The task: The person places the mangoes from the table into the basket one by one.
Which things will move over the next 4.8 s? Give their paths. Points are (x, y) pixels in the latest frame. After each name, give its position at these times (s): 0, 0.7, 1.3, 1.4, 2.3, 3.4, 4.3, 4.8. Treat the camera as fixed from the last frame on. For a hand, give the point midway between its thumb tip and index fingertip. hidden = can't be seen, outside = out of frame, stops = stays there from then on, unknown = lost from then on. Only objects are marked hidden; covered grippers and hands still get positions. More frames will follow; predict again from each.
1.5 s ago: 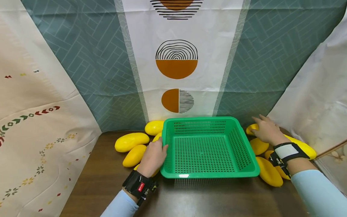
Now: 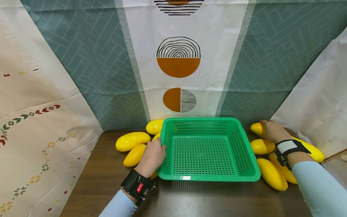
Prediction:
yellow mango: (260, 128) (251, 112) (216, 122) (215, 125) (213, 138) (218, 140) stops
right hand: (259, 128) (248, 112) (215, 124) (213, 126) (212, 139) (222, 124) (259, 143) (256, 146)

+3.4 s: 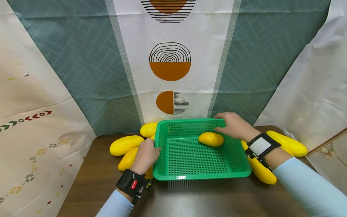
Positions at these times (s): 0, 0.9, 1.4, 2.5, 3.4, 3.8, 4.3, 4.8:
yellow mango: hidden (251, 144) (248, 145) (249, 127) (222, 121) (211, 132) (207, 142) (209, 149)
right hand: (214, 124) (249, 141) (246, 145) (247, 128) (219, 123) (209, 135) (206, 147) (207, 150)

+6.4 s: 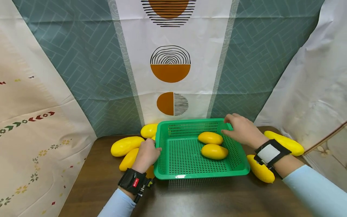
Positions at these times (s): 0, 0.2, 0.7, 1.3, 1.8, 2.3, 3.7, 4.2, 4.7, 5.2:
yellow mango: (269, 158) (269, 158) (269, 158) (272, 162) (272, 161) (271, 161) (264, 147) (253, 133) (238, 125) (221, 138)
right hand: (222, 128) (233, 124) (255, 136) (269, 155) (267, 159) (267, 159) (258, 144) (250, 133) (235, 125) (218, 138)

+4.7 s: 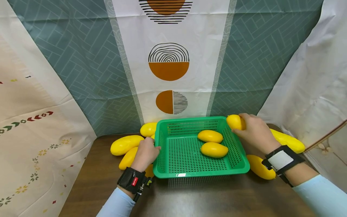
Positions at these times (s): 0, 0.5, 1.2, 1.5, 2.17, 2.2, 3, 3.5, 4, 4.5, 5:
yellow mango: (237, 124) (220, 137) (215, 157) (215, 162) (216, 163) stops
yellow mango: (260, 167) (260, 167) (260, 167) (260, 167) (260, 167) (260, 167) (260, 167) (262, 166) (260, 165) (259, 164) (251, 135)
right hand: (235, 123) (218, 137) (212, 157) (213, 162) (216, 158) (217, 157) (254, 142) (251, 159) (250, 163) (250, 160) (248, 134)

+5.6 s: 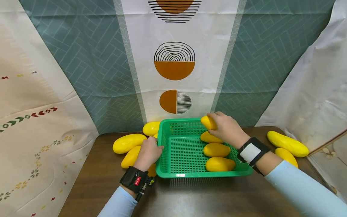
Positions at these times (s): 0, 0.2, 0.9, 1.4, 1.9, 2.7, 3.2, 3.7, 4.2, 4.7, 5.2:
yellow mango: (211, 124) (203, 125) (185, 133) (183, 137) (183, 138) (190, 137) stops
yellow mango: (287, 158) (287, 158) (287, 158) (287, 158) (287, 158) (287, 158) (287, 158) (287, 158) (286, 160) (283, 157) (273, 155)
right hand: (207, 124) (199, 125) (182, 134) (182, 138) (182, 138) (198, 127) (248, 125) (274, 147) (279, 158) (280, 158) (270, 155)

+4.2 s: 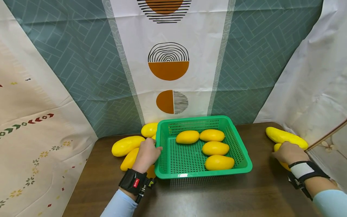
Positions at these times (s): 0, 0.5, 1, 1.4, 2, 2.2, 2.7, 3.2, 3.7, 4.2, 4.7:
yellow mango: (283, 156) (280, 152) (270, 151) (261, 144) (241, 124) (230, 120) (196, 128) (186, 141) (186, 147) (186, 149) (186, 151)
right hand: (277, 154) (279, 154) (268, 152) (260, 142) (240, 123) (230, 118) (195, 128) (185, 142) (184, 147) (184, 150) (185, 152)

